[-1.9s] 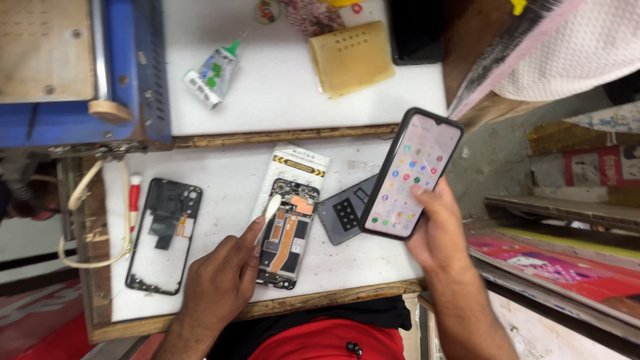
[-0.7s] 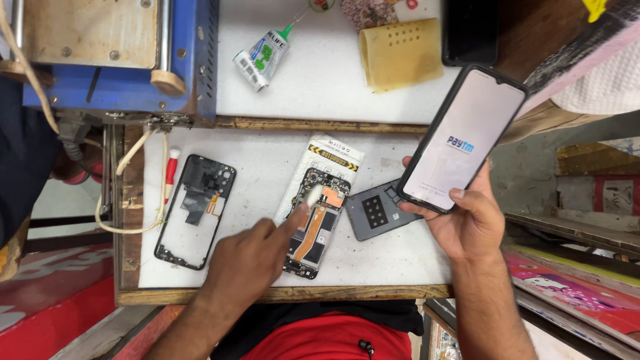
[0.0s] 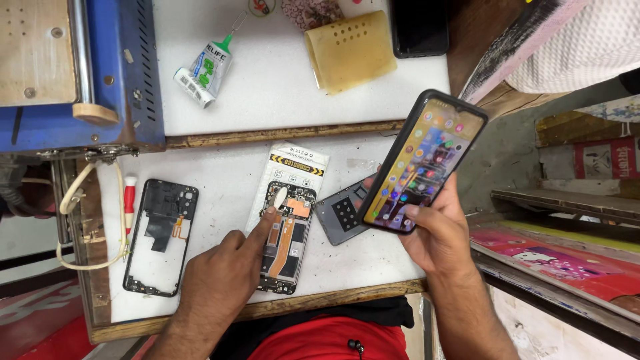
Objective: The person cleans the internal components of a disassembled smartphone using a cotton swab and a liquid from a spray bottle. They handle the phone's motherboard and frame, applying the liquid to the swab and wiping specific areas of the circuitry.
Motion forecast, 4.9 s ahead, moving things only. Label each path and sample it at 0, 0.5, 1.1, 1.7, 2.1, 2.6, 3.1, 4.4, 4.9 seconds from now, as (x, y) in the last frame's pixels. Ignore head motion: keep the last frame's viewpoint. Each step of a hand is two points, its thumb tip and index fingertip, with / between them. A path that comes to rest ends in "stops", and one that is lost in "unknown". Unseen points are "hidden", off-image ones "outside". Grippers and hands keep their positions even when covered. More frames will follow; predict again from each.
smartphone in black case: (423, 162) (419, 171) (418, 178) (423, 180) (421, 181) (418, 181) (387, 81) (365, 70) (365, 70)
white cleaning toothbrush: (274, 208) (269, 213) (267, 204) (279, 201) (276, 198) (276, 191) (277, 197) (288, 231) (289, 228)
left hand: (260, 250)/(273, 208) (261, 253)/(269, 211) (260, 243)/(265, 205) (267, 239)/(276, 200) (266, 239)/(274, 201) (267, 231)/(271, 194) (269, 236)/(274, 197) (274, 274)/(284, 224) (278, 271)/(286, 223)
right hand: (408, 206)/(420, 150) (429, 199)/(427, 152) (414, 209)/(425, 159) (418, 211)/(431, 158) (414, 217)/(429, 158) (412, 214)/(424, 162) (429, 59)/(397, 62) (328, 212)/(303, 191) (329, 213)/(303, 196)

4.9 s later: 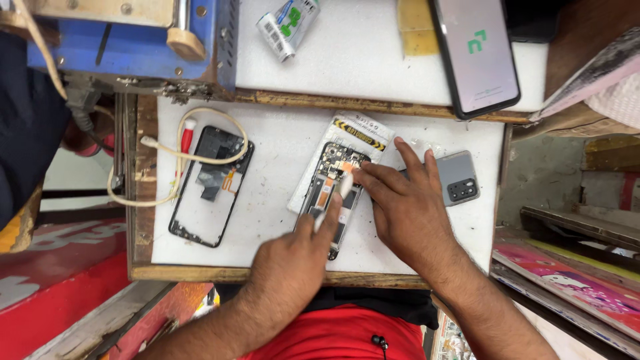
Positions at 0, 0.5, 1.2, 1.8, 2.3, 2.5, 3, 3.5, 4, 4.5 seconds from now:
white cleaning toothbrush: (334, 203) (336, 202) (332, 200) (296, 201) (305, 192) (304, 193) (307, 197) (312, 197) stops
disassembled phone with exposed circuitry: (332, 199) (331, 198) (330, 201) (314, 201) (310, 195) stops
left hand: (315, 244)/(332, 197) (315, 248)/(333, 196) (313, 247)/(330, 197) (278, 245)/(286, 203) (298, 236)/(301, 198) (298, 238)/(300, 197) (306, 239)/(303, 198) (309, 242)/(307, 198) stops
right hand: (379, 195)/(355, 173) (379, 195)/(356, 171) (376, 196)/(354, 172) (334, 220)/(332, 186) (331, 219)/(330, 186) stops

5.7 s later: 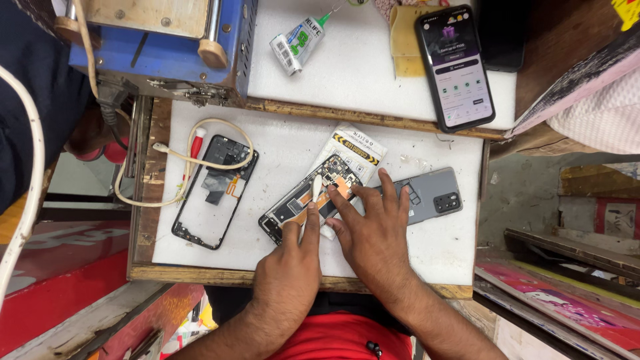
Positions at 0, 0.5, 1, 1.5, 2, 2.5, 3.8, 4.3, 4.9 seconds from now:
white cleaning toothbrush: (313, 203) (310, 202) (312, 199) (313, 200) (312, 190) (312, 190) (279, 175) (305, 217) (327, 209)
left hand: (306, 247)/(308, 207) (305, 244)/(306, 202) (307, 243)/(307, 201) (305, 244)/(307, 203) (308, 235)/(309, 190) (307, 231)/(312, 191) (282, 211)/(270, 167) (289, 263)/(302, 217) (306, 255)/(326, 208)
right hand: (328, 223)/(330, 192) (329, 223)/(331, 192) (329, 222)/(331, 191) (329, 223)/(329, 193) (331, 217)/(333, 187) (332, 218)/(334, 185) (329, 249)/(333, 217) (334, 242)/(337, 217) (337, 244)/(337, 215)

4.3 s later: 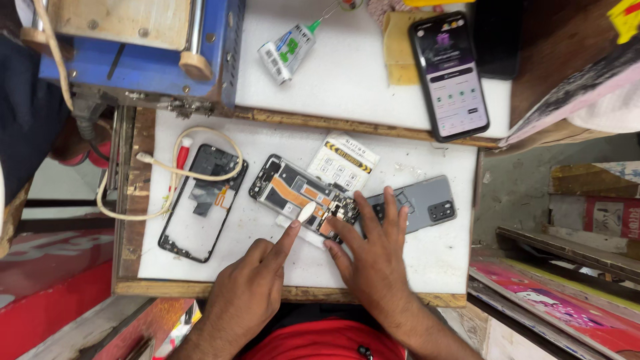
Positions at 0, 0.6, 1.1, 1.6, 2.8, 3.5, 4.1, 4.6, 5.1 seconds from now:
white cleaning toothbrush: (297, 222) (320, 212) (321, 211) (324, 215) (321, 212) (315, 211) (303, 231) (307, 228) (305, 234)
left hand: (281, 269)/(294, 222) (299, 259)/(318, 211) (298, 252)/(323, 208) (297, 259)/(327, 210) (295, 261)/(317, 210) (290, 257)/(312, 208) (283, 275)/(302, 229) (282, 274)/(308, 226) (280, 278)/(307, 231)

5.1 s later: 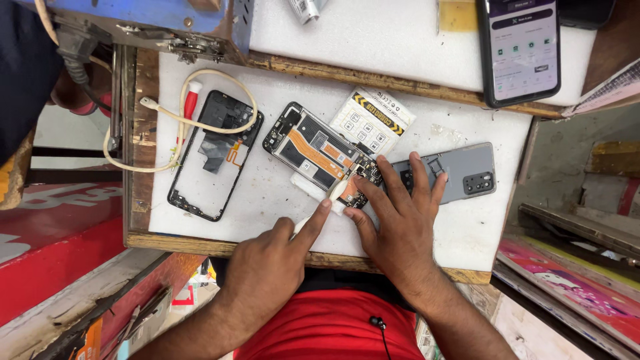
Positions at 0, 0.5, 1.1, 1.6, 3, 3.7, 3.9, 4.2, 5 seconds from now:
white cleaning toothbrush: (324, 204) (328, 187) (304, 206) (300, 189) (315, 130) outside outside outside (403, 31)
left hand: (296, 248)/(326, 202) (298, 237)/(326, 190) (295, 239)/(294, 198) (292, 225)/(292, 183) (300, 186)/(304, 125) (352, 21)/outside (364, 32)/outside (376, 23)/outside (413, 52)/outside
right hand: (345, 211)/(357, 182) (345, 207)/(368, 180) (350, 202)/(370, 169) outside (424, 32)/outside (392, 37)/outside (409, 18)/outside (426, 5)/outside (409, 10)/outside

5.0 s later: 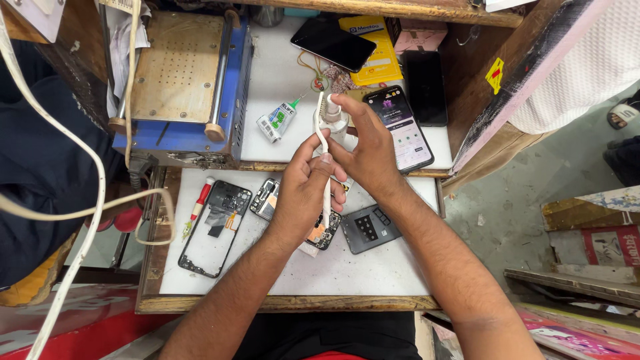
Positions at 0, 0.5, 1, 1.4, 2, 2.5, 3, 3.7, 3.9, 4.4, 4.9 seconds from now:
white cleaning toothbrush: (324, 148) (323, 148) (249, 252) (254, 262) (295, 253) (295, 252) (293, 250) (302, 240) (300, 241) (299, 243) (298, 254)
clear spray bottle: (333, 122) (332, 117) (331, 116) (331, 116) (331, 116) (331, 116) (331, 116) (332, 102) (313, 73) (265, 29) (267, 52)
left hand: (328, 156)/(329, 130) (326, 158)/(331, 133) (244, 277)/(243, 244) (248, 297)/(247, 260) (268, 278)/(292, 247) (268, 274)/(293, 244) (262, 276)/(300, 242) (266, 268)/(304, 238) (270, 265)/(303, 237) (271, 266)/(301, 239) (273, 276)/(303, 250)
right hand: (326, 139)/(335, 97) (326, 134)/(340, 91) (341, 179)/(339, 140) (322, 257)/(315, 212) (324, 254)/(318, 219) (325, 255)/(319, 219) (324, 252)/(320, 218) (317, 112)/(340, 61) (309, 90)/(306, 37) (266, 29)/(276, 0) (330, 249)/(320, 227)

